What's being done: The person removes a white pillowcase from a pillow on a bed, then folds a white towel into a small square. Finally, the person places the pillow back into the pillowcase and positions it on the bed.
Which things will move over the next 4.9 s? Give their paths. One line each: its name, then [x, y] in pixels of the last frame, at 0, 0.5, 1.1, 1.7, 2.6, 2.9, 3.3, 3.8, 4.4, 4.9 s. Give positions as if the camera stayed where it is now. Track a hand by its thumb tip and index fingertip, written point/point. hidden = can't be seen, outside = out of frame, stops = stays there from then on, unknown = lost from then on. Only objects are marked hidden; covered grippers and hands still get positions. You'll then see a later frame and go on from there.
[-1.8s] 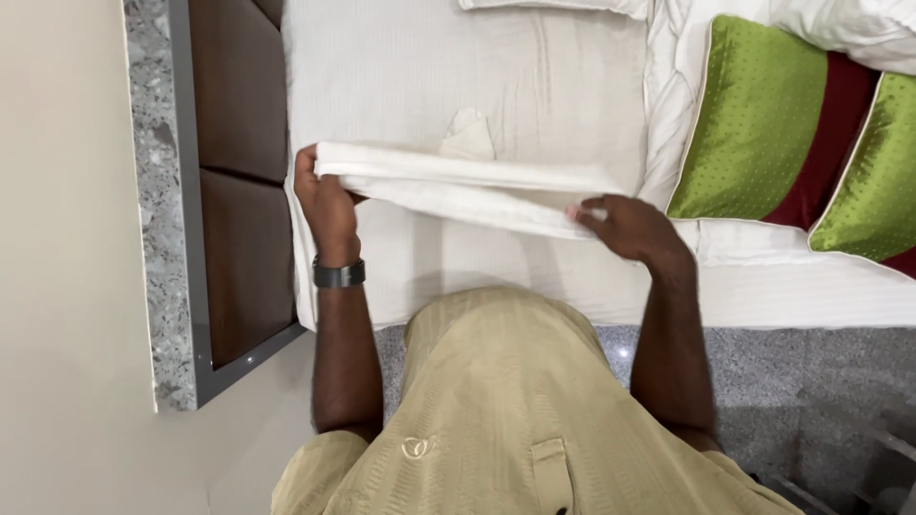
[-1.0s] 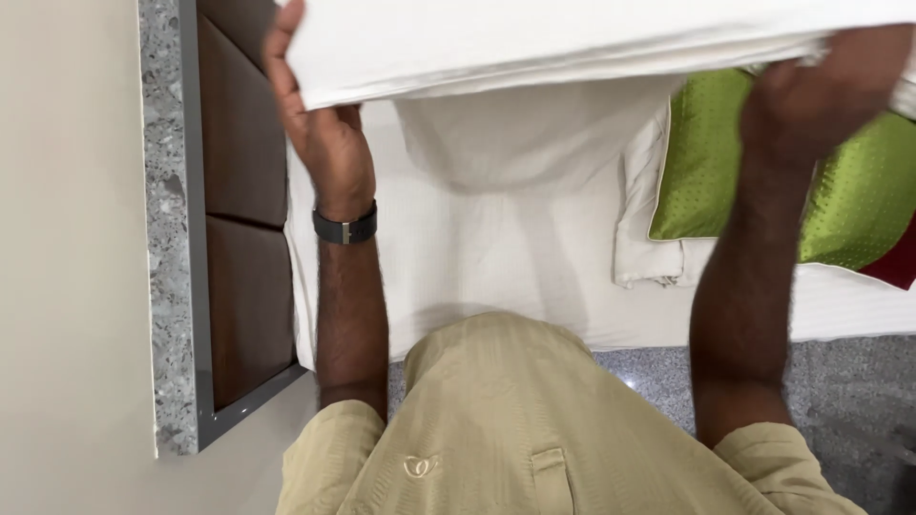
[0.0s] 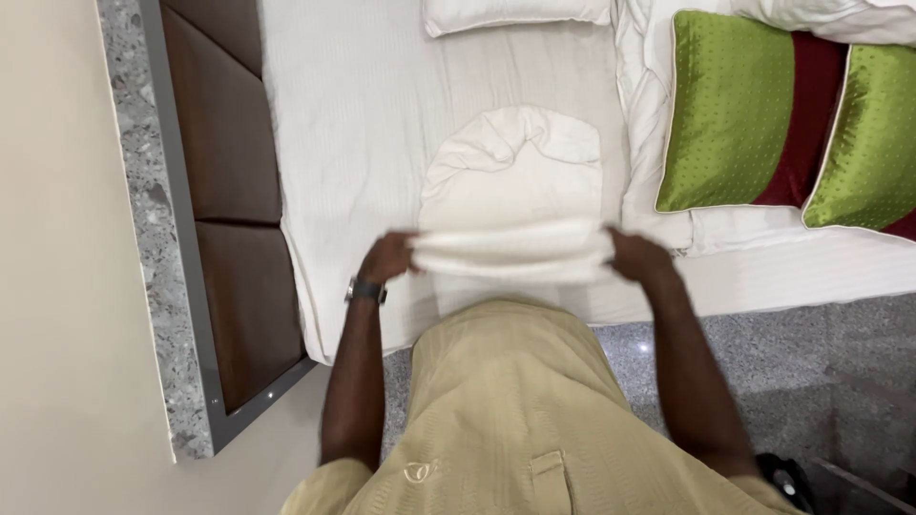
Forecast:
white pillowcase cloth: [512, 215] [554, 48] [477, 195] [452, 150] [328, 285] [357, 292] [413, 263] [457, 191] [483, 144] [485, 161]
left hand: [413, 253]/[423, 234] [302, 77]/[287, 68] [385, 321]/[379, 311] [472, 251]/[482, 227] [173, 291]/[167, 284] [156, 394]/[103, 397] [164, 316]/[197, 302] [230, 187]/[239, 188] [455, 202]/[446, 172] [450, 223]/[435, 191]

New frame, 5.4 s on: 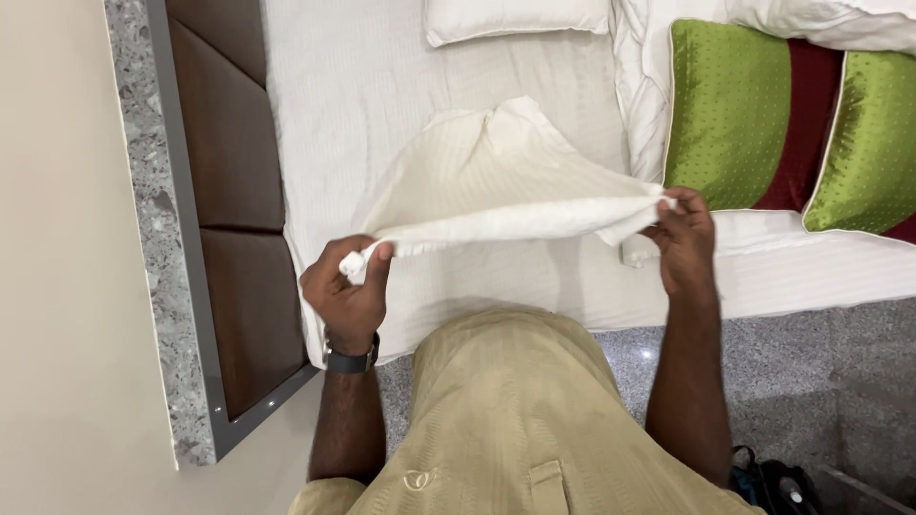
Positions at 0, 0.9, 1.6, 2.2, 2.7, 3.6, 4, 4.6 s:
white pillowcase cloth: [501, 193] [515, 222] [522, 119] [470, 194] [474, 225] [486, 180] [475, 174] [475, 174]
left hand: [388, 246]/[375, 243] [417, 264]/[401, 247] [286, 226]/[268, 212] [387, 306]/[382, 296] [382, 375]/[377, 369] [422, 233]/[401, 214] [405, 245]/[390, 240] [389, 246]/[390, 247]
right hand: [658, 202]/[660, 195] [650, 204]/[637, 201] [798, 126]/[789, 125] [596, 292]/[582, 288] [612, 352]/[592, 342] [562, 248]/[571, 238] [562, 244]/[578, 229] [567, 242]/[566, 243]

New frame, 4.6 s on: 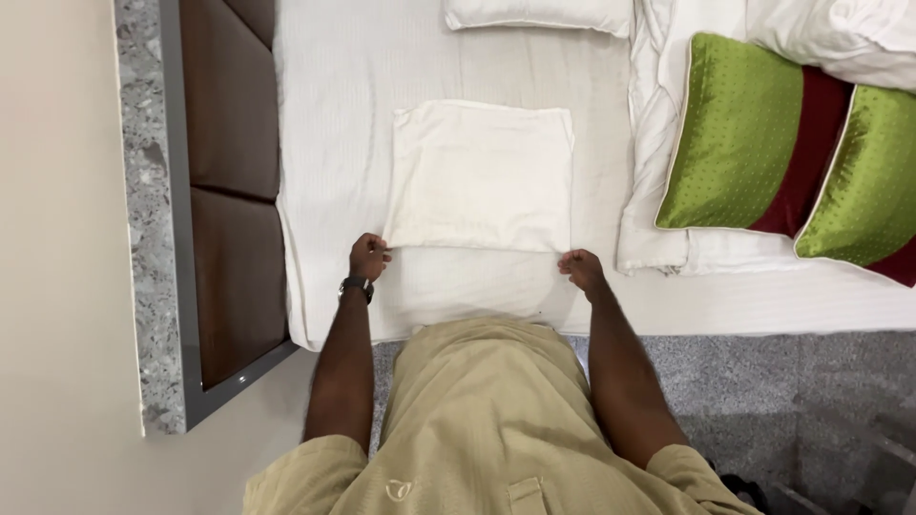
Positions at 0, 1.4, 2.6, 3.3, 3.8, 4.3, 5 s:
white pillowcase cloth: [481, 177] [476, 201] [530, 142] [464, 169] [466, 160] [503, 163] [466, 177]
left hand: [385, 241]/[387, 242] [372, 264]/[369, 268] [347, 181]/[351, 187] [412, 264]/[391, 268] [429, 239]/[430, 243] [474, 227]/[482, 227] [387, 191]/[392, 167]
right hand: [565, 257]/[564, 257] [578, 285]/[575, 282] [698, 202]/[693, 201] [543, 280]/[547, 276] [522, 282]/[526, 270] [492, 242]/[495, 217] [571, 200]/[566, 185]

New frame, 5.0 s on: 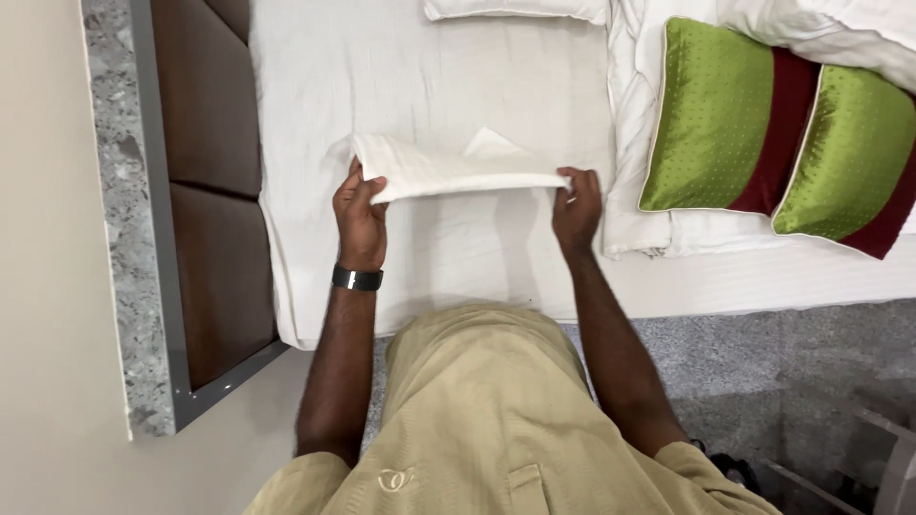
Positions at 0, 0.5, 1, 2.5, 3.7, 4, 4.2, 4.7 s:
white pillowcase cloth: [458, 169] [458, 220] [448, 231] [472, 253] [516, 251] [505, 269] [521, 232] [564, 146]
left hand: [379, 183]/[384, 160] [342, 256]/[350, 259] [444, 274]/[440, 284] [415, 280]/[402, 294] [500, 257]/[506, 242] [483, 279]/[488, 263] [489, 241]/[487, 228] [495, 208]/[500, 200]
right hand: [563, 191]/[558, 176] [517, 308]/[507, 301] [487, 189]/[505, 160] [534, 276]/[542, 285] [516, 284]/[501, 254] [536, 286]/[506, 267] [564, 236]/[549, 227] [632, 207]/[614, 196]

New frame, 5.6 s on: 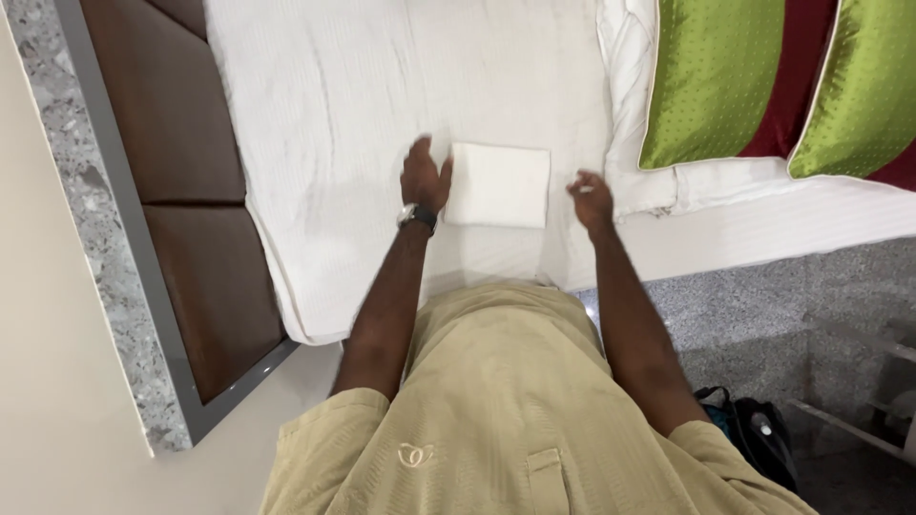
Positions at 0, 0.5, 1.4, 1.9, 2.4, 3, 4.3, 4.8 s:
white pillowcase cloth: [498, 185] [497, 190] [541, 37] outside stops
pillow in white striped pillowcase: outside outside outside outside outside outside outside [842, 39]
left hand: [450, 162]/[425, 138] [457, 219]/[431, 211] [497, 75]/[479, 71] [449, 248]/[449, 219] [479, 277]/[464, 255] [493, 267]/[475, 254] outside [694, 215]/[682, 213]
right hand: [565, 186]/[574, 173] [530, 218]/[545, 215] [615, 67]/[616, 66] [605, 214]/[634, 174] [589, 248]/[593, 230] [669, 239]/[682, 222] [802, 129]/[816, 105] outside

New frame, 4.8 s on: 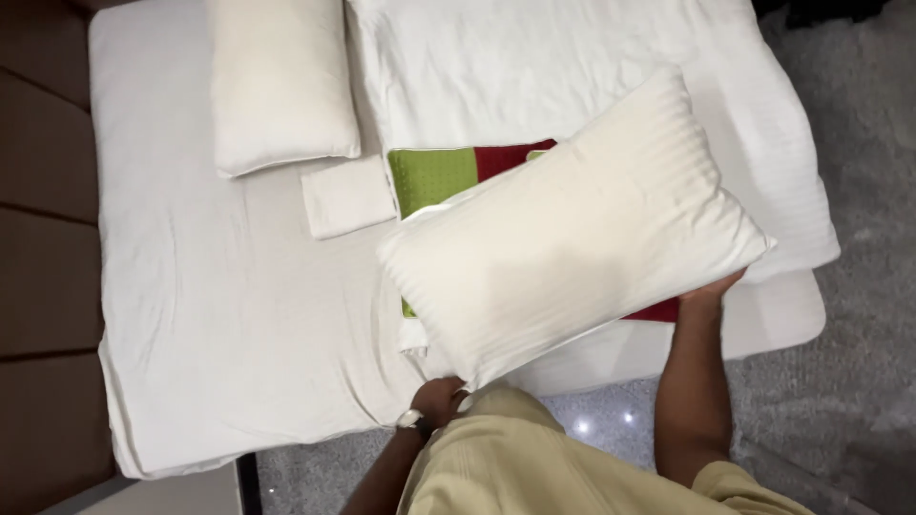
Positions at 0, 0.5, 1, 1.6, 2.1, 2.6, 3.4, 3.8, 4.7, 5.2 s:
pillow in white striped pillowcase: [572, 236] [443, 307] outside outside [252, 489] [260, 412] [212, 384] [138, 279] [142, 267] [162, 270]
left hand: [469, 392]/[465, 389] [393, 469]/[390, 448] outside outside outside outside [39, 435]/[53, 413] [39, 387]/[63, 364] outside [9, 263]/[14, 260]
right hand: [756, 239]/[716, 203] [542, 315]/[523, 307] outside outside outside/[319, 493] [368, 428]/[383, 383] [354, 382]/[350, 382] [125, 385]/[96, 368] [67, 339]/[81, 273] [121, 322]/[178, 261]

